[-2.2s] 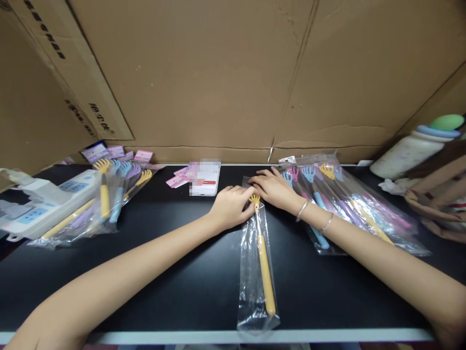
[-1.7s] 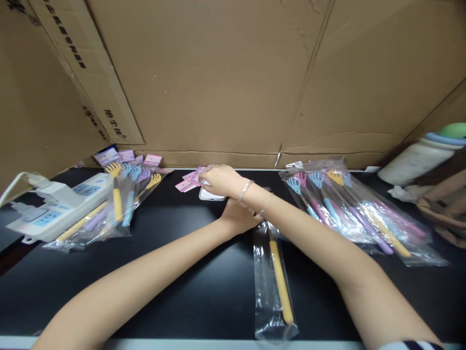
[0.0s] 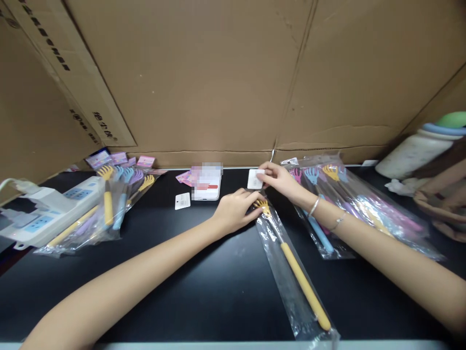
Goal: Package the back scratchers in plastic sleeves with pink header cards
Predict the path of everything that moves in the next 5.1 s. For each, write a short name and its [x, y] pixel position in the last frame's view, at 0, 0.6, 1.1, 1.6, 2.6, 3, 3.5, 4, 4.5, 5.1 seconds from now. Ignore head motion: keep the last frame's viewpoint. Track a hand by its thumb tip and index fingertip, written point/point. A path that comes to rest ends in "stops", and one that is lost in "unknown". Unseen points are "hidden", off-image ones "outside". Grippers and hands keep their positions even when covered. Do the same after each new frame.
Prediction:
yellow back scratcher in clear sleeve: [289, 257] [289, 267] [291, 270] [290, 271] stops
pink and white header card: [256, 179] [263, 185] [262, 183] [263, 179] [260, 182] [260, 181] [259, 184] [260, 184] [263, 179] [260, 184]
left hand: [262, 208]/[262, 202] [261, 208]/[259, 201] [264, 212]/[261, 197] [265, 213]/[265, 200] [264, 211]/[262, 199] [259, 204]/[253, 195] [249, 197]/[250, 196] stops
right hand: [255, 176]/[258, 175] [265, 181]/[267, 182] [265, 180]/[265, 182] [263, 183]/[266, 181] [262, 184]/[266, 183] [262, 184]/[265, 182] [260, 185]/[263, 184] [261, 185]/[264, 184] [264, 180]/[267, 180] [261, 184]/[265, 185]

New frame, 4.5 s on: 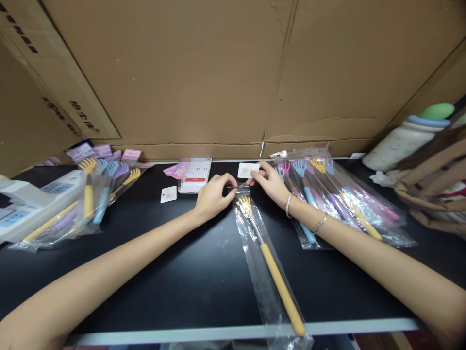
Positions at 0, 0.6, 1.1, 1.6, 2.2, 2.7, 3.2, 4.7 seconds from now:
pink and white header card: [248, 170] [245, 175] [243, 179] [242, 181] [240, 182] [240, 182] [239, 183] [234, 186]
left hand: [235, 189]/[235, 188] [234, 188]/[234, 187] [235, 188]/[235, 189] [235, 188]/[235, 188] [236, 187]/[236, 188] [237, 186]/[236, 187] [237, 187]/[235, 187] [234, 185]/[236, 177]
right hand: [249, 171]/[252, 172] [246, 175]/[250, 176] [245, 180]/[248, 180] [244, 182]/[248, 183] [244, 184]/[245, 186] [244, 179]/[247, 186] [243, 181]/[245, 188] [240, 193]/[237, 185]

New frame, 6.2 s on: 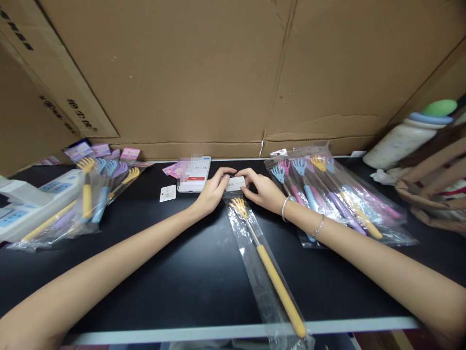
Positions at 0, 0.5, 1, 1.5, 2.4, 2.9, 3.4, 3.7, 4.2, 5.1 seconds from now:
left hand: [229, 177]/[236, 173] [232, 177]/[241, 176] [234, 180]/[242, 172] [234, 181]/[241, 171] [232, 179]/[242, 174] [232, 179]/[242, 173] [230, 176]/[239, 171] [231, 175]/[239, 171] [231, 176]/[238, 168] [237, 183]/[240, 174]

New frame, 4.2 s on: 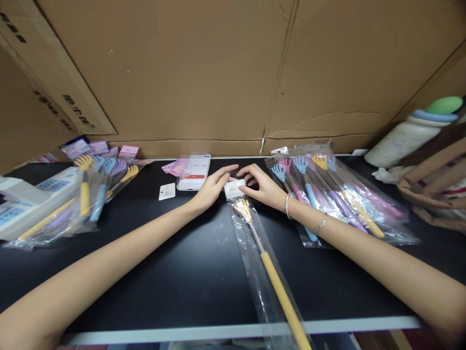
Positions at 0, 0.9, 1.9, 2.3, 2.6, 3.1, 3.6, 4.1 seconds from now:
left hand: [231, 174]/[238, 166] [237, 181]/[240, 172] [227, 177]/[235, 176] [233, 181]/[236, 177] stops
right hand: [241, 187]/[238, 178] [241, 184]/[240, 179] [244, 181]/[241, 183] [245, 181]/[240, 186] [250, 183]/[239, 186] [243, 182]/[236, 185] [250, 186]/[238, 185] [251, 188]/[238, 186]

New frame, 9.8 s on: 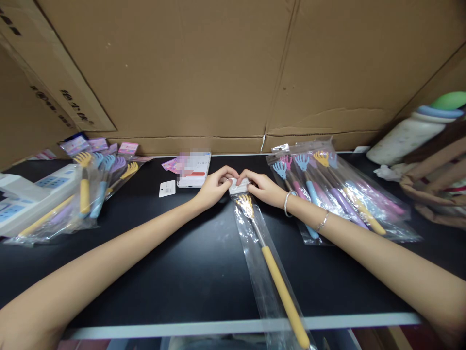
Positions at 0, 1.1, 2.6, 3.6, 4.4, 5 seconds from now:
right hand: [250, 188]/[239, 186] [250, 188]/[239, 186] [240, 186]/[238, 186] [246, 187]/[239, 187] stops

